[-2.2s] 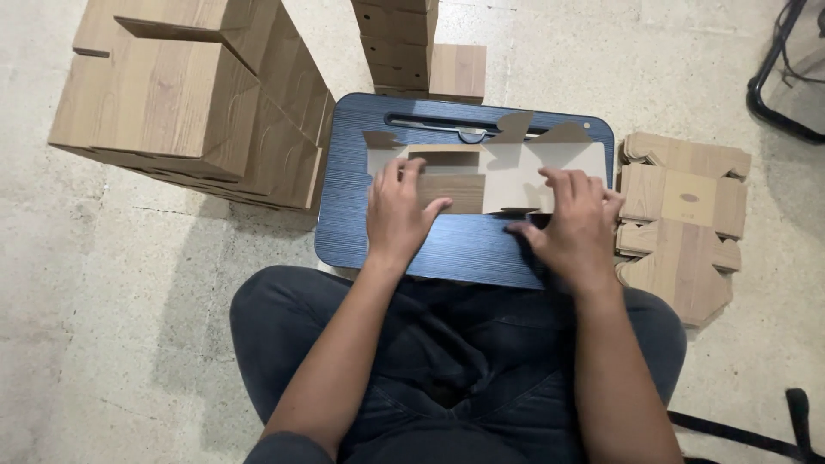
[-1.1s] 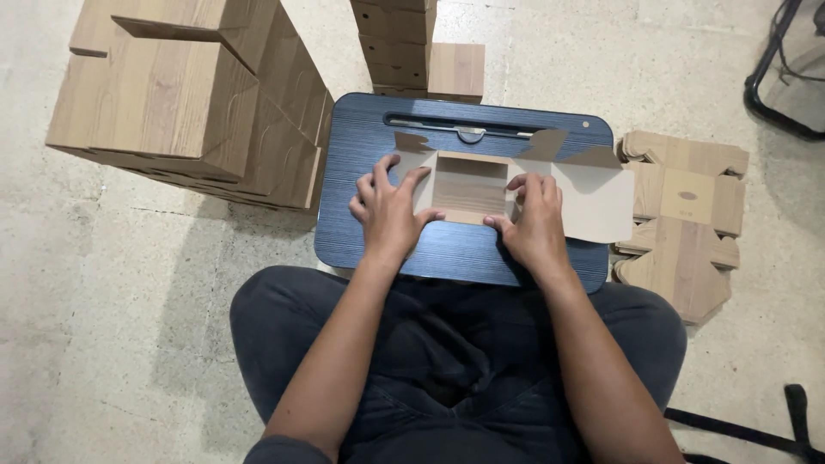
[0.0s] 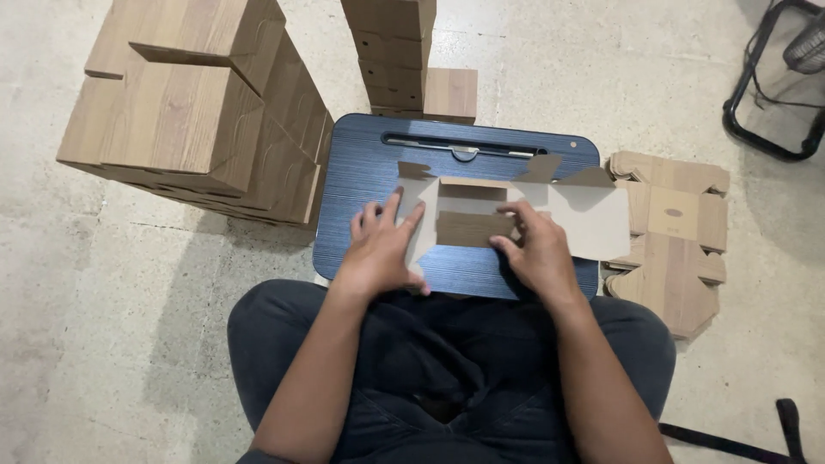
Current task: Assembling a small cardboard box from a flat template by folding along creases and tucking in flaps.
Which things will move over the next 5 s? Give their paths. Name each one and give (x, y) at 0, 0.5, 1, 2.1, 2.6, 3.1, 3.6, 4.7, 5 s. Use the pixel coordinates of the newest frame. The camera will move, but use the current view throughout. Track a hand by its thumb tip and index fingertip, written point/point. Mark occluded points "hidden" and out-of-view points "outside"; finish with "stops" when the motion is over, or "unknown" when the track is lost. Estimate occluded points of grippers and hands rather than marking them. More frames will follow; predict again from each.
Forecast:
wood-patterned cardboard box: (487, 215) (522, 213) (509, 209) (506, 208) (515, 213) (508, 216) (506, 220) (507, 212) (506, 206)
left hand: (424, 295)/(420, 207) (447, 296)/(454, 234) (443, 240)/(415, 196) (433, 249)/(411, 198) (432, 243)/(435, 239) (461, 238)/(455, 234) (453, 228)/(448, 223) (472, 231)/(469, 232) (476, 237)/(473, 236)
right hand: (493, 245)/(499, 211) (540, 239)/(545, 225) (484, 240)/(512, 201) (468, 251)/(495, 200) (533, 242)/(535, 214) (501, 252)/(497, 246) (508, 250)/(491, 233) (549, 260)/(542, 249) (517, 245)/(512, 240)

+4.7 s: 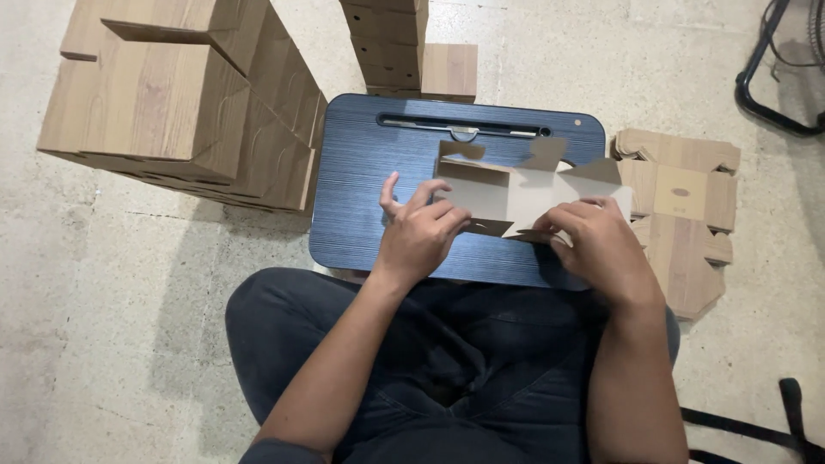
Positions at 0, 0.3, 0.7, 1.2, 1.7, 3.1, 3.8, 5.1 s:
wood-patterned cardboard box: (505, 196) (504, 190) (505, 187) (507, 183) (489, 185) (439, 189) stops
left hand: (470, 216)/(466, 217) (473, 222)/(470, 222) (473, 224)/(471, 220) (473, 225)/(472, 220) (449, 222)/(462, 212) (446, 221)/(452, 221) (442, 209)/(449, 216) (453, 219)/(456, 216)
right hand: (550, 245)/(542, 234) (517, 230)/(511, 225) (502, 219)/(503, 227) (480, 225)/(482, 227) (514, 233)/(529, 218) (496, 250)/(492, 228) (500, 221)/(500, 218) (493, 223)/(479, 218)

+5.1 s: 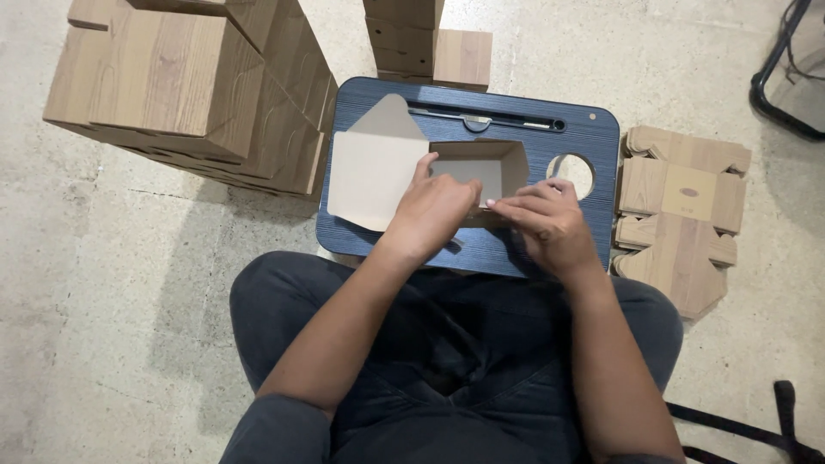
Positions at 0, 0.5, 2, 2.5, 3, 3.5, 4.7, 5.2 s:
wood-patterned cardboard box: (451, 173) (450, 169) (461, 164) (469, 156) (469, 172) (503, 174) (523, 172) (532, 185)
left hand: (464, 209)/(468, 207) (454, 221)/(465, 204) (460, 207)/(461, 205) (454, 187)/(458, 190) (436, 182)/(431, 186) (443, 143)/(476, 119) (505, 216)/(492, 109) (509, 242)/(512, 124)
right hand: (505, 215)/(491, 209) (495, 219)/(490, 217) (500, 209)/(501, 219) (476, 237)/(475, 224) (524, 212)/(501, 198) (527, 204)/(540, 195) (562, 204)/(587, 173) (538, 220)/(589, 200)

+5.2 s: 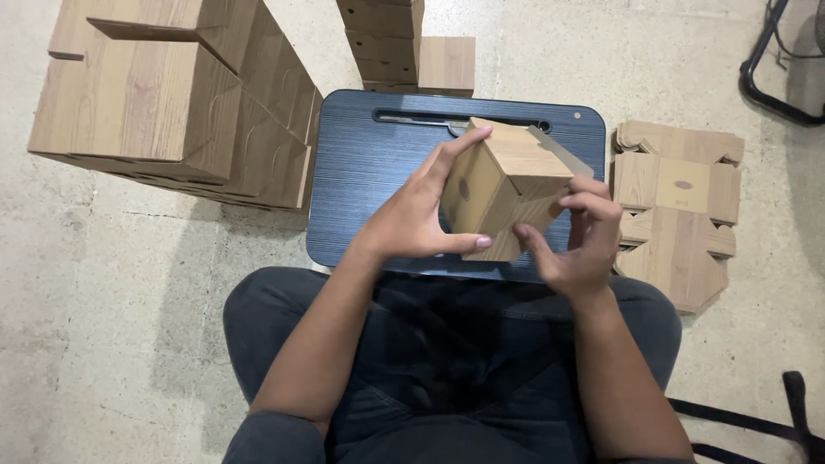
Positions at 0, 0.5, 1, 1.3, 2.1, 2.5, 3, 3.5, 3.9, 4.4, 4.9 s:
wood-patterned cardboard box: (511, 189) (521, 193) (506, 210) (493, 182) (488, 196) (473, 189) (477, 186) (482, 192) (486, 191) (488, 199) (478, 202)
left hand: (490, 248)/(486, 130) (492, 249)/(485, 121) (492, 246)/(491, 140) (471, 183)/(467, 142) (488, 237)/(472, 119) (477, 188)/(445, 117) (463, 165)/(450, 124) (482, 176)/(463, 134) (481, 167)/(465, 132) (460, 144)/(483, 167) (451, 139)/(474, 168)
right hand: (519, 224)/(569, 202) (578, 212)/(602, 152) (555, 213)/(558, 146) (528, 247)/(541, 142) (549, 198)/(488, 189) (489, 219)/(504, 178) (512, 212)/(494, 197) (505, 209)/(506, 199) (509, 208)/(496, 196) (541, 248)/(546, 159) (527, 257)/(525, 155)

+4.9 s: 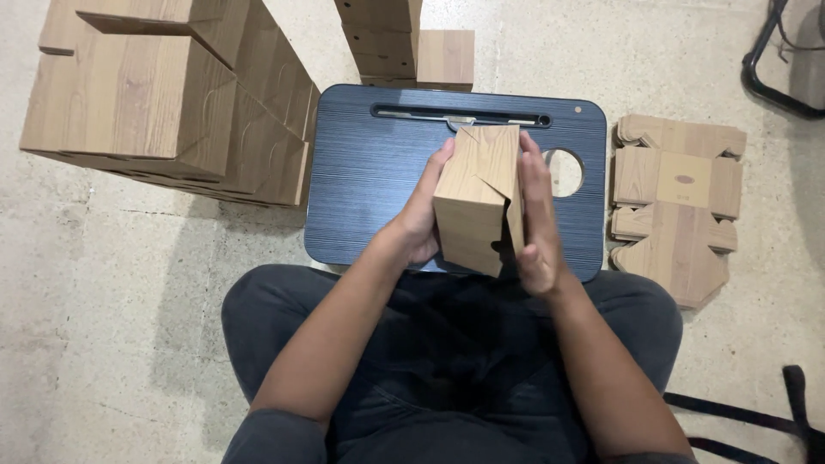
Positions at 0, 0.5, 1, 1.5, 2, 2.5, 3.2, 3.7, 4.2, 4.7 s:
wood-patterned cardboard box: (480, 197) (513, 193) (500, 184) (498, 184) (501, 185) (501, 189) (502, 189) (492, 178) (502, 199) (503, 209)
left hand: (452, 133)/(475, 163) (489, 155)/(473, 152) (517, 187)/(485, 129) (503, 176)/(483, 136) (495, 173)/(482, 132) (480, 164)/(477, 131) (493, 171)/(481, 123) (482, 159)/(473, 130) (489, 183)/(465, 141) (512, 218)/(490, 126)
right hand: (530, 253)/(528, 149) (553, 217)/(526, 174) (539, 196)/(521, 155) (536, 192)/(523, 148) (545, 204)/(530, 150) (552, 210)/(531, 152) (538, 203)/(527, 150) (540, 219)/(532, 136) (550, 210)/(543, 143) (495, 235)/(551, 143)

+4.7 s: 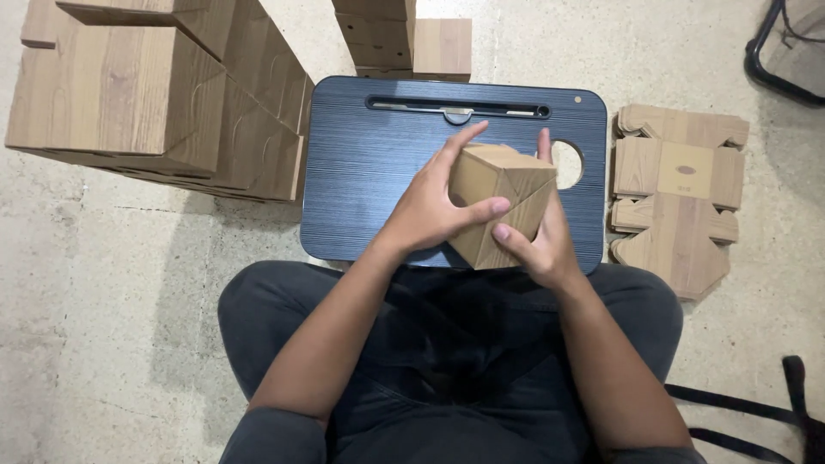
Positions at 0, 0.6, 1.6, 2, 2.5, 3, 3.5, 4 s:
wood-patterned cardboard box: (501, 202) (500, 204) (523, 210) (515, 210) (483, 245) (482, 252) (507, 207) (509, 209)
left hand: (511, 212)/(488, 117) (483, 203)/(485, 136) (498, 259)/(511, 134) (491, 248)/(506, 124) (485, 201)/(515, 180) (495, 191)/(518, 200) (482, 255)/(503, 141) (482, 259)/(511, 169)
right hand: (494, 229)/(551, 134) (529, 217)/(561, 129) (579, 240)/(553, 162) (567, 243)/(569, 172) (524, 270)/(529, 222) (509, 278)/(530, 215) (546, 264)/(540, 175) (540, 260)/(548, 185)

